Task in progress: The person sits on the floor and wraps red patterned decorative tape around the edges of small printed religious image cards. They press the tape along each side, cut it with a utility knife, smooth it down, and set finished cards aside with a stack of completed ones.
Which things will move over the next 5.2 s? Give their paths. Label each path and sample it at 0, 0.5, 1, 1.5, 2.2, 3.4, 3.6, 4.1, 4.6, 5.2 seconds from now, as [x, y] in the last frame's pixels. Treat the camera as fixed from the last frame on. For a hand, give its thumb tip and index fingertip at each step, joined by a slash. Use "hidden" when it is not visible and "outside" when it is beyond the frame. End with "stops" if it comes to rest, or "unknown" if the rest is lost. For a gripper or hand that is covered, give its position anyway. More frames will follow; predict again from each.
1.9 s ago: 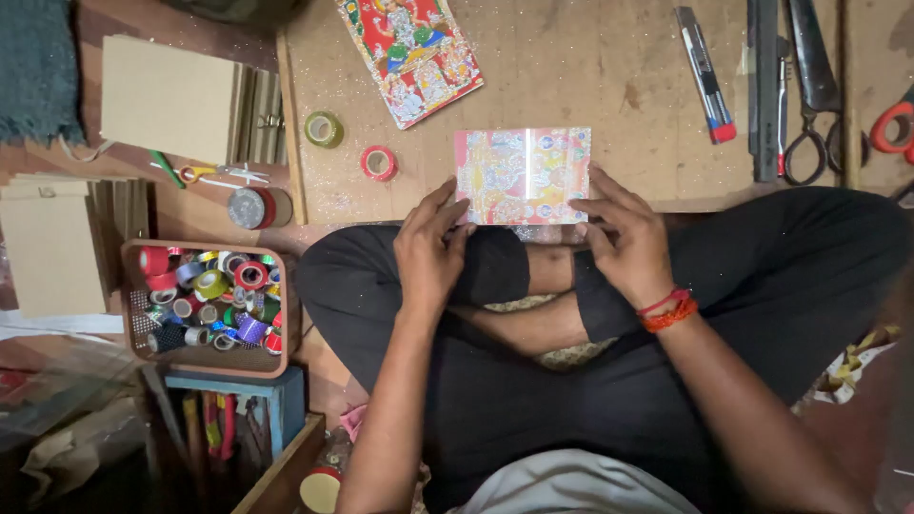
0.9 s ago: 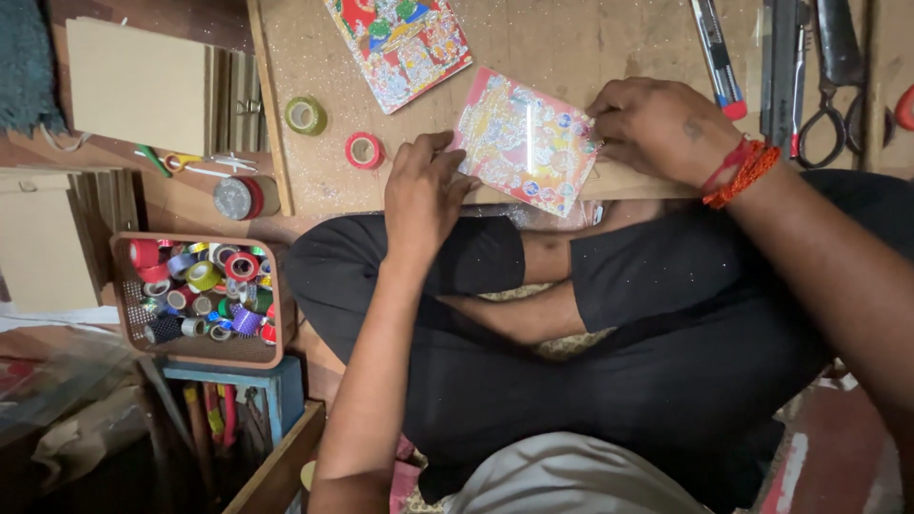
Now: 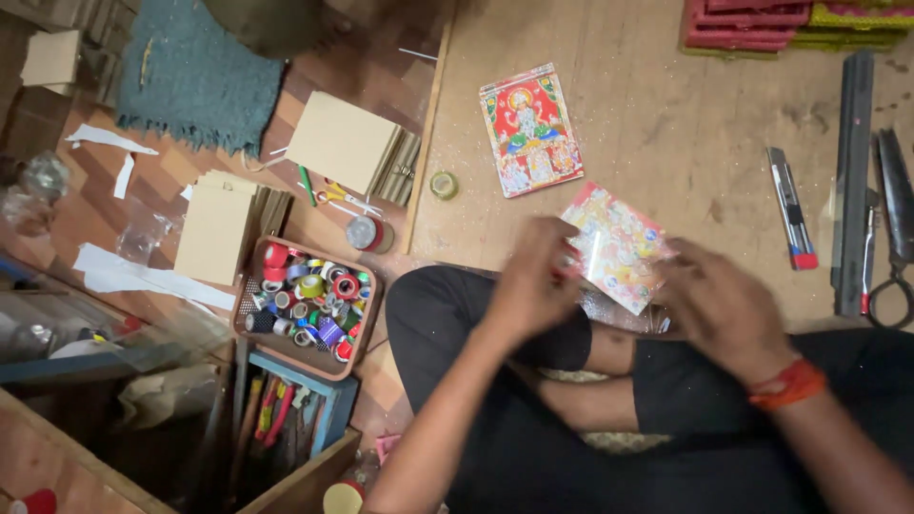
red polka-dot tape roll: [567, 264] [640, 309] [649, 345] [656, 333] [654, 318] [636, 314] stops
left hand: [569, 276]/[570, 235] [631, 323]/[622, 306] [533, 251]/[531, 254] [545, 240]/[542, 239] [550, 237]/[545, 236] [542, 242]/[538, 240] [541, 240]/[537, 239] [539, 239]/[535, 239] [542, 238]/[532, 229] [621, 292]/[590, 225]
right hand: [660, 298]/[661, 261] [654, 322]/[661, 312] [648, 353]/[651, 336] [658, 343]/[651, 315] [661, 340]/[646, 308] [636, 298]/[627, 279] [639, 299]/[625, 280] [640, 299]/[624, 278] [646, 301]/[624, 279] [660, 300]/[628, 277]

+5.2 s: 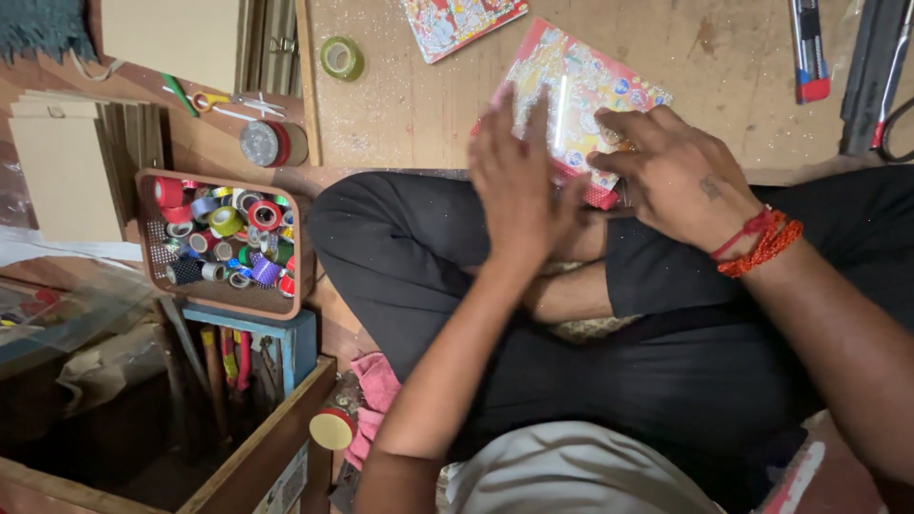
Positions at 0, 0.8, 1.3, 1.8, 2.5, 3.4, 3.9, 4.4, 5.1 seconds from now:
glossy yellow deity picture card: [576, 109] [582, 157] [579, 142] [569, 142] [564, 143] [587, 147] [622, 230] [626, 274] [656, 276]
red polka-dot tape roll: [606, 198] hidden hidden hidden hidden [643, 212] [690, 162] [632, 236] [573, 234]
left hand: [586, 178]/[536, 93] [515, 197]/[495, 169] [501, 192]/[515, 138] [478, 197]/[495, 138] [466, 220]/[485, 156] [516, 206]/[524, 134] [563, 200]/[554, 158] [595, 216]/[597, 233] [648, 296]/[574, 196]
right hand: [636, 184]/[593, 160] [619, 208]/[619, 195] [599, 208]/[591, 170] [613, 203]/[571, 160] [485, 176]/[474, 122] [588, 172]/[585, 159] [650, 245]/[680, 228] [652, 321]/[662, 298] [694, 309]/[701, 287]

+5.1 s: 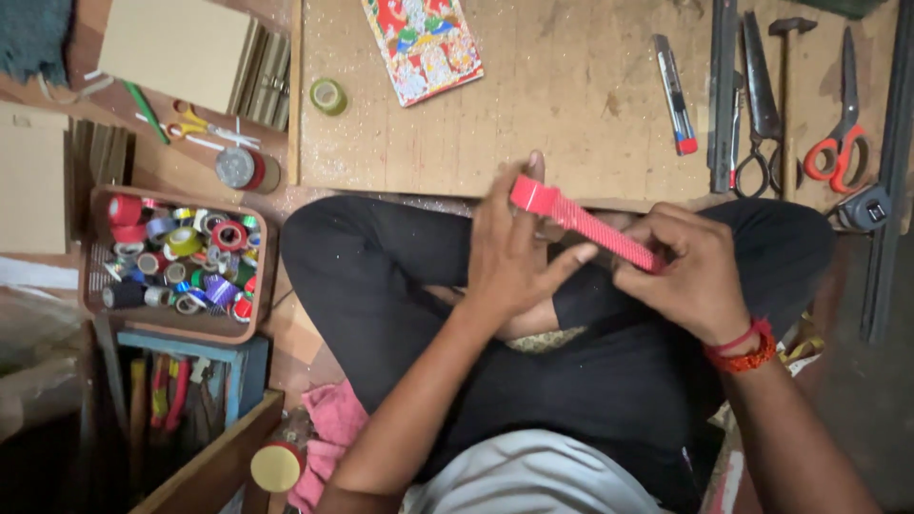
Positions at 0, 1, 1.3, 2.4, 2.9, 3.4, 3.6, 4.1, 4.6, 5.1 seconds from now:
glossy yellow deity picture card: [593, 246] [635, 248] [628, 251] [640, 275] [672, 250] [667, 246] [667, 249] [638, 265] [522, 299] [512, 301]
red polka-dot tape roll: [533, 196] [538, 200] [528, 195] [517, 200] [658, 184] [527, 129] [530, 137] [520, 154] [466, 204] [455, 208]
left hand: [589, 246]/[534, 162] [601, 241]/[537, 160] [588, 234]/[521, 163] [565, 238]/[515, 170] [685, 271]/[673, 129] [609, 164]/[526, 78] [619, 165]/[530, 76] [603, 185]/[519, 96] [521, 232]/[473, 160] [503, 233]/[455, 165]
right hand: [621, 265]/[625, 246] [629, 243]/[620, 214] [694, 269]/[700, 253] [720, 294]/[753, 299] [654, 264]/[663, 228] [660, 245]/[675, 224] [664, 250]/[680, 229] [632, 274]/[645, 254] [584, 298]/[570, 268] [515, 265]/[498, 211]

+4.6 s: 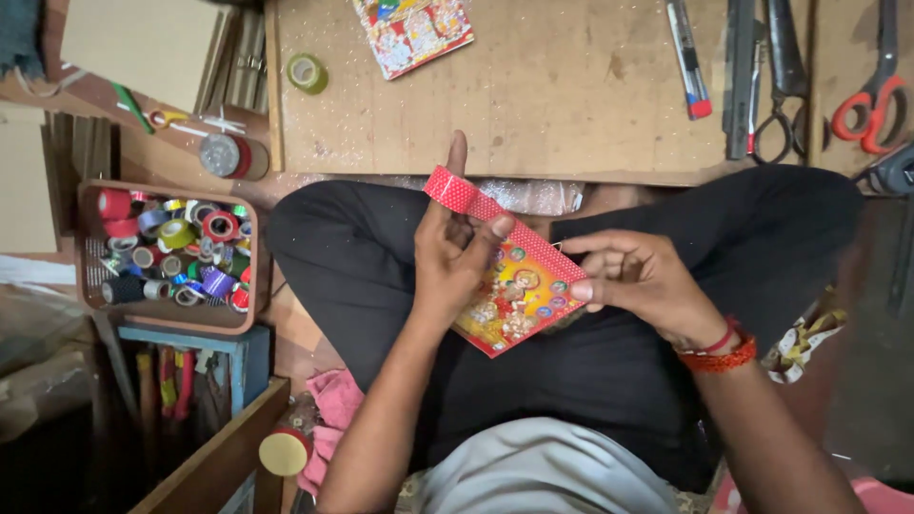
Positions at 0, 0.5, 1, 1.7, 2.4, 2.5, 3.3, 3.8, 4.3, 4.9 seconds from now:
glossy yellow deity picture card: [514, 288] [503, 292] [537, 162] [542, 99] [562, 118] [563, 119] [565, 110] [566, 104] [558, 102] [558, 106]
red polka-dot tape roll: [448, 188] [438, 193] [389, 96] [433, 73] [428, 93] stops
utility knife with red end cap: [688, 57] [688, 57] [688, 57] [688, 57] [688, 50] [686, 44] [694, 220] [622, 202] [620, 202] [611, 187]
left hand: [509, 217]/[454, 140] [490, 219]/[436, 145] [487, 127]/[365, 47] [510, 79]/[420, 23] [516, 85]/[396, 46] [530, 92]/[401, 48] [541, 94]/[423, 50] [535, 95]/[423, 54] stops
right hand: [583, 285]/[568, 252] [506, 252]/[487, 193] [558, 172]/[604, 70] [572, 114]/[533, 73] [683, 71]/[712, 10] [685, 47]/outside [667, 226]/[671, 192] [592, 173]/[611, 108] [583, 171]/[601, 107] [573, 161]/[586, 91]

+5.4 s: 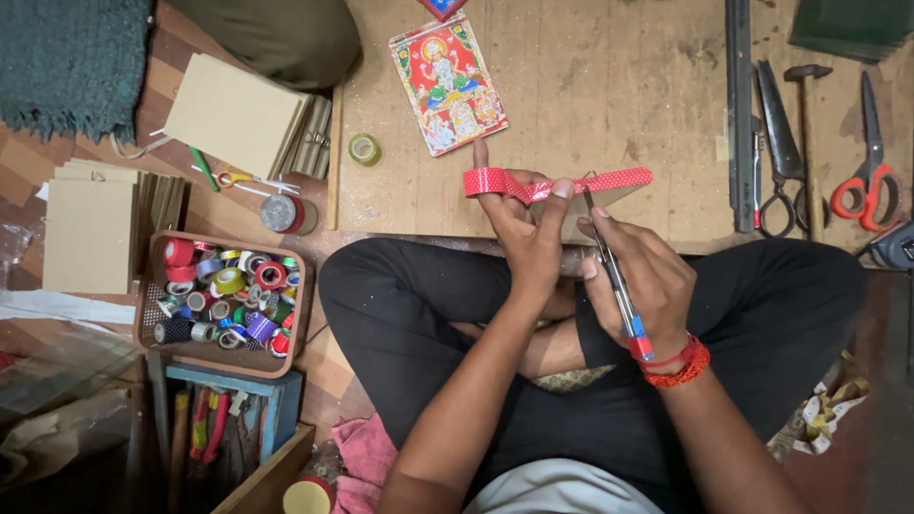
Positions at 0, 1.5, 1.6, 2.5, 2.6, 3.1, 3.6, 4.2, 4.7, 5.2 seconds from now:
glossy yellow deity picture card: [590, 193] [592, 203] [595, 198] [602, 203] [598, 203] [577, 204] [567, 203] [605, 205] [642, 247] [635, 267]
red polka-dot tape roll: [484, 181] [486, 170] [485, 167] [483, 180] [483, 181] [486, 194] [485, 193] [516, 194] [528, 217] [512, 226]
utility knife with red end cap: [618, 280] [667, 171] stops
left hand: [565, 186]/[476, 146] [547, 170]/[483, 133] [548, 170]/[483, 132] [551, 171]/[470, 139] [549, 172]/[470, 142] [549, 205]/[474, 156] [543, 205]/[470, 157] [590, 210]/[505, 152] [611, 241]/[519, 164] [608, 261]/[493, 169]
right hand: [588, 252]/[597, 207] [699, 184]/[703, 160] [627, 225]/[628, 195] [616, 212]/[640, 192] [614, 211]/[643, 193] [573, 211]/[576, 189] [565, 216]/[542, 184] [627, 215]/[642, 197] [652, 260]/[672, 236] [656, 277]/[676, 269]

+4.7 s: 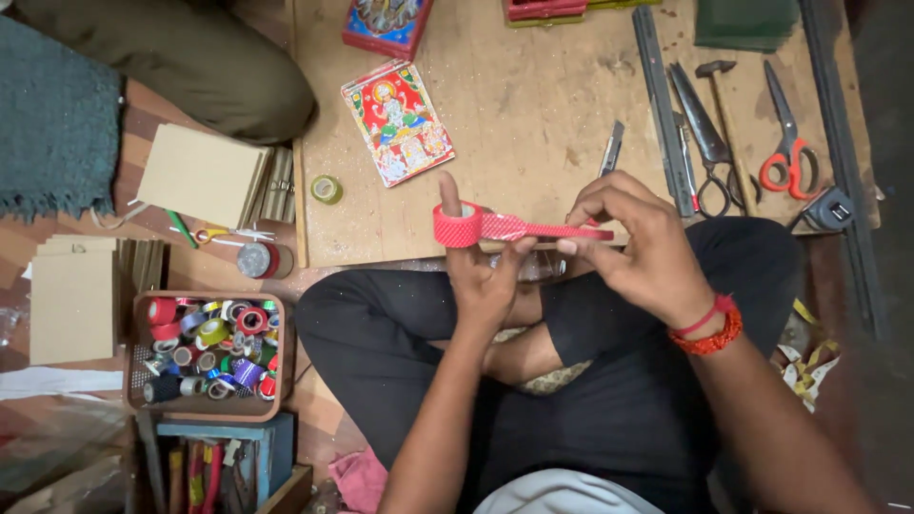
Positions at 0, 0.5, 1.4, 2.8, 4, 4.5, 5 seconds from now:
glossy yellow deity picture card: [557, 236] [546, 252] [489, 272] [504, 278] [512, 267] [507, 268] [513, 277]
red polka-dot tape roll: [457, 224] [437, 232] [482, 220] [399, 229] [416, 219] [415, 218] [411, 228]
left hand: [533, 234]/[443, 179] [521, 250]/[416, 185] [527, 266]/[488, 192] [451, 238]/[391, 202] [455, 225]/[404, 191] [449, 228]/[405, 194] [469, 236]/[404, 206]
right hand: [565, 245]/[577, 221] [566, 259]/[577, 248] [538, 287]/[539, 256] [550, 286]/[551, 269] [554, 263]/[529, 229] [483, 240]/[487, 237] [504, 248]/[512, 249]

